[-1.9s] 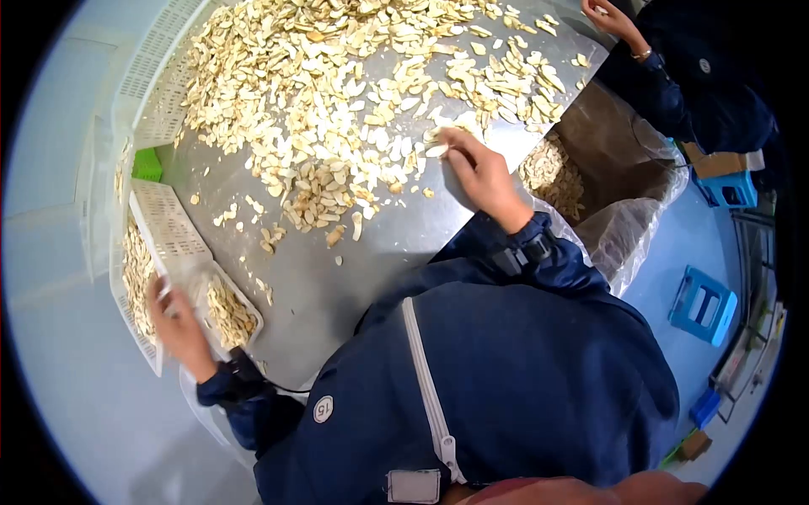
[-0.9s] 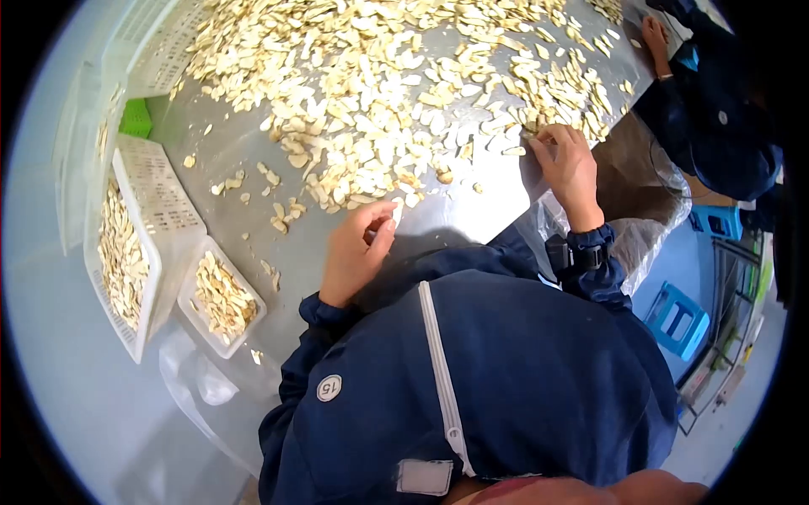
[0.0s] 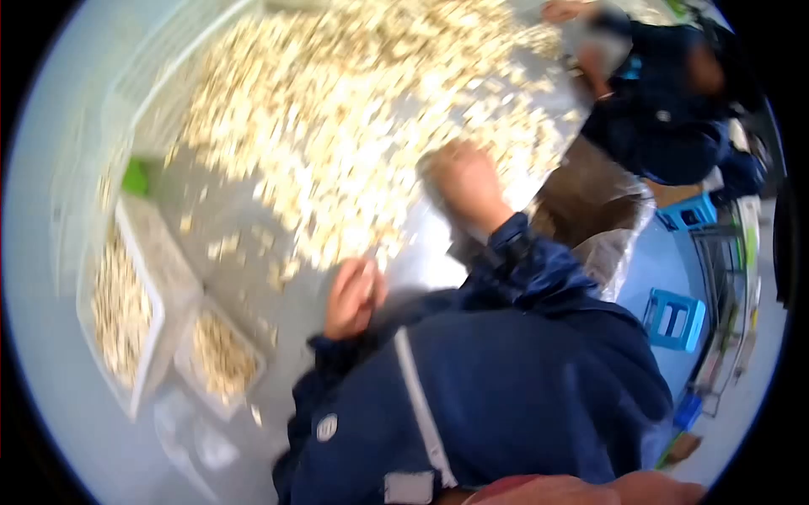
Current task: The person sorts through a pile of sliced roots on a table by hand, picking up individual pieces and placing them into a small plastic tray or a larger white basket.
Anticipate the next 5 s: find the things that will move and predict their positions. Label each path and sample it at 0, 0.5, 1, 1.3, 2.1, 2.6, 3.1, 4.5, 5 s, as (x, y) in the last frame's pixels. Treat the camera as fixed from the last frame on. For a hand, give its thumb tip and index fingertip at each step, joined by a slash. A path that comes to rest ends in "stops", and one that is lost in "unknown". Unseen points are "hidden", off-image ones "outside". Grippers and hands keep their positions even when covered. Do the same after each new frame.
handful of pale root slices: (373, 272) (380, 277) (326, 283) (333, 283) (351, 285) (348, 281) (354, 281) hidden (201, 389)
left hand: (367, 273)/(374, 267) (366, 268)/(377, 275) (323, 287)/(341, 285) (263, 330)/(268, 323) (346, 268)/(357, 261) (339, 269)/(351, 263) (346, 267)/(359, 261) (214, 366)/(219, 339) (192, 391)/(188, 379)
right hand: (441, 174)/(434, 167) (392, 265)/(378, 257) (398, 222)/(384, 206) (446, 217)/(432, 199) (368, 196)/(354, 184) (333, 148)/(323, 130) (414, 178)/(401, 170) (393, 205)/(385, 190) (381, 204)/(379, 197)

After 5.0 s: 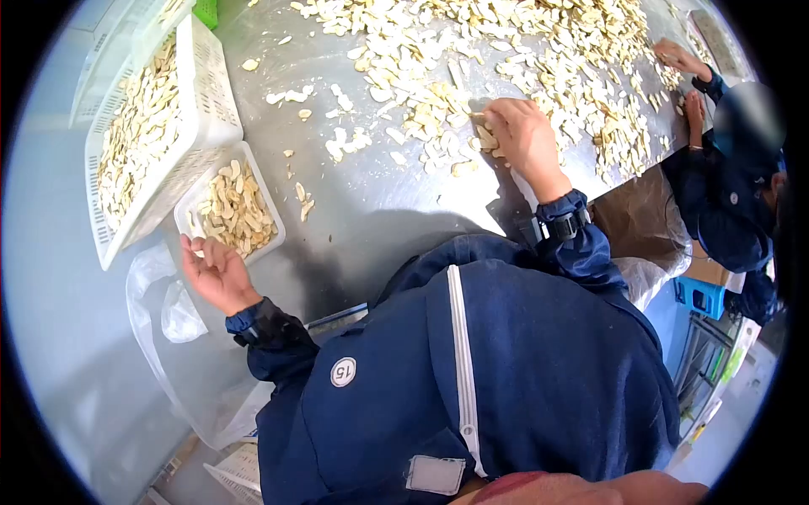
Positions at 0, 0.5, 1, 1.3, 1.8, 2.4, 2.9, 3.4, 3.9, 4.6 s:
handful of pale root slices: (197, 247) (416, 205) (427, 192) (433, 191) (434, 189) (435, 193) (436, 195) hidden hidden hidden
white oval root slice: hidden hidden hidden hidden hidden hidden hidden (499, 139) (482, 151) (478, 148)
left hand: (186, 246)/(186, 231) (415, 176)/(434, 177) (429, 163)/(444, 171) (439, 162)/(452, 170) (439, 162)/(452, 170) (442, 168)/(453, 173) (444, 169)/(454, 174) (458, 164)/(468, 166) (468, 157)/(463, 159) (469, 157)/(463, 158)
right hand: (491, 117)/(491, 110) (452, 155)/(461, 143) (557, 122)/(561, 111) (564, 135)/(571, 127) (534, 183)/(533, 173) (562, 135)/(563, 127) (559, 134)/(560, 125) (503, 153)/(498, 134) (491, 157)/(485, 139) (490, 155)/(485, 144)

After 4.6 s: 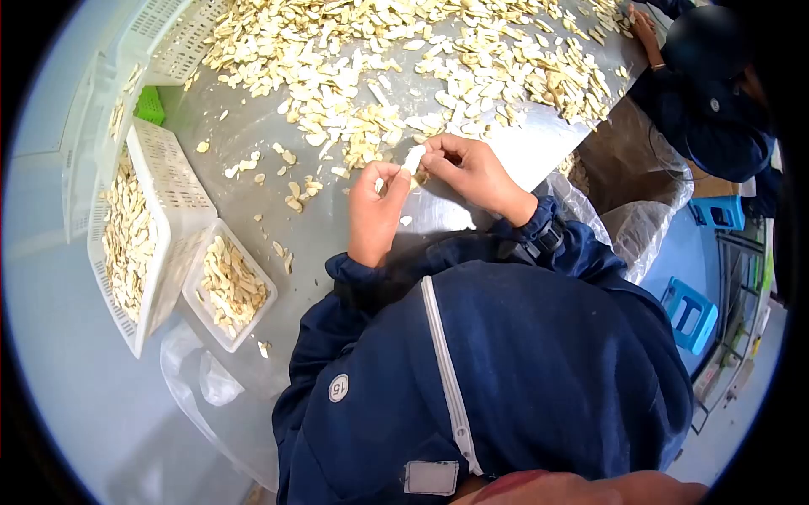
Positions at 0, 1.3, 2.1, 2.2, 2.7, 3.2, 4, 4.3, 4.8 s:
small heap of root slices: hidden (540, 75) (540, 75) (540, 75) (520, 87) (515, 98) (582, 154) hidden hidden
left hand: (405, 172)/(401, 175) (363, 185)/(374, 180) (366, 184)/(379, 178) (366, 186)/(379, 179) (367, 183)/(381, 179) (365, 185)/(378, 179) (371, 184)/(381, 177) (371, 186)/(381, 177) (370, 186)/(381, 187)
right hand: (427, 162)/(422, 152) (504, 75)/(500, 70) (431, 130)/(419, 119) (416, 136)/(401, 125) (518, 112)/(507, 82) (506, 102)/(501, 88) (588, 128)/(592, 114) (505, 139)/(507, 112) (495, 108)/(488, 78)

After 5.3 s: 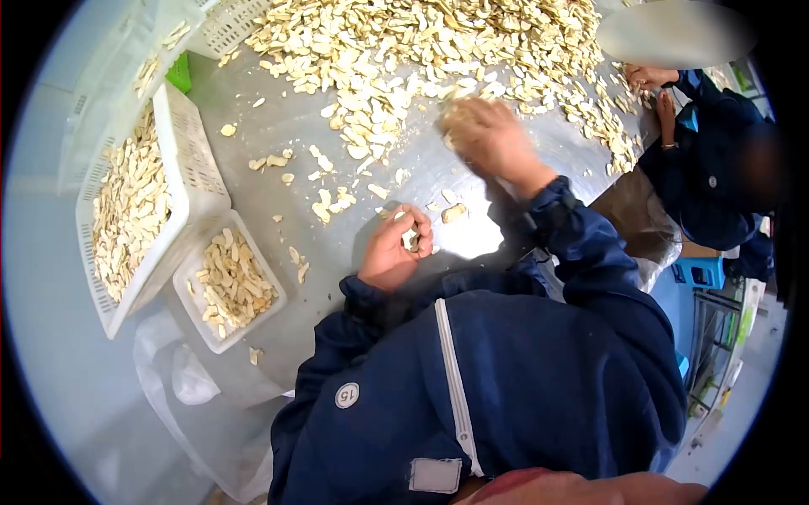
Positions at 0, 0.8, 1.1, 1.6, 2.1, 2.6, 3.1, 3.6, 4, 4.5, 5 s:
small pale root slice: hidden hidden (460, 132) (428, 203) hidden hidden hidden hidden hidden hidden hidden
thin pale root slice: hidden hidden hidden hidden (424, 118) (413, 203) hidden hidden hidden hidden hidden
left hand: (408, 216)/(419, 218) (410, 211)/(419, 215) (411, 210)/(423, 214) (387, 193)/(428, 187) (399, 203)/(411, 219) (393, 199)/(419, 201) (412, 213)/(417, 213) (400, 202)/(419, 206) (406, 205)/(419, 208) stops
right hand: (458, 142)/(445, 121) (421, 94)/(414, 87) (464, 142)/(459, 130) (443, 178)/(424, 160) (427, 114)/(428, 105) (426, 201)/(419, 195) (443, 142)/(437, 133) (387, 138)/(369, 116) (471, 139)/(452, 105) (450, 136)/(444, 120) (462, 155)/(455, 149)

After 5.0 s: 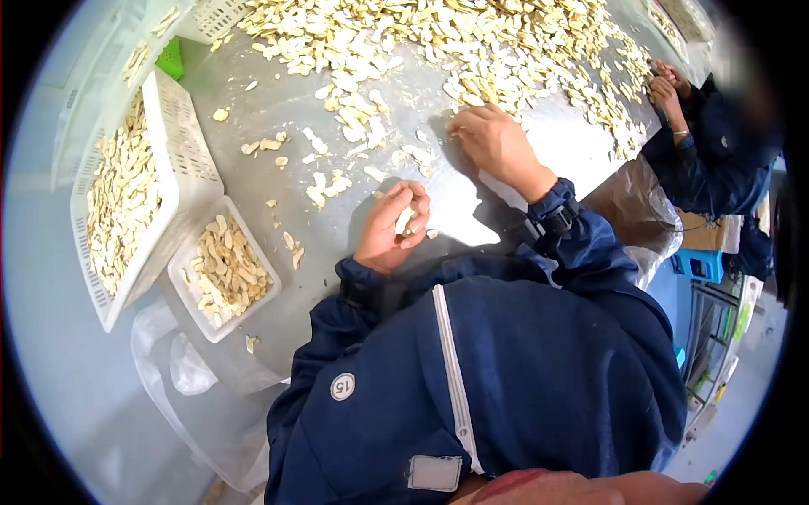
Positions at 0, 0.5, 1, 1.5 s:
right hand: (462, 137)/(455, 130) (479, 162)/(472, 151) (483, 137)/(484, 132) (488, 90)/(489, 70)

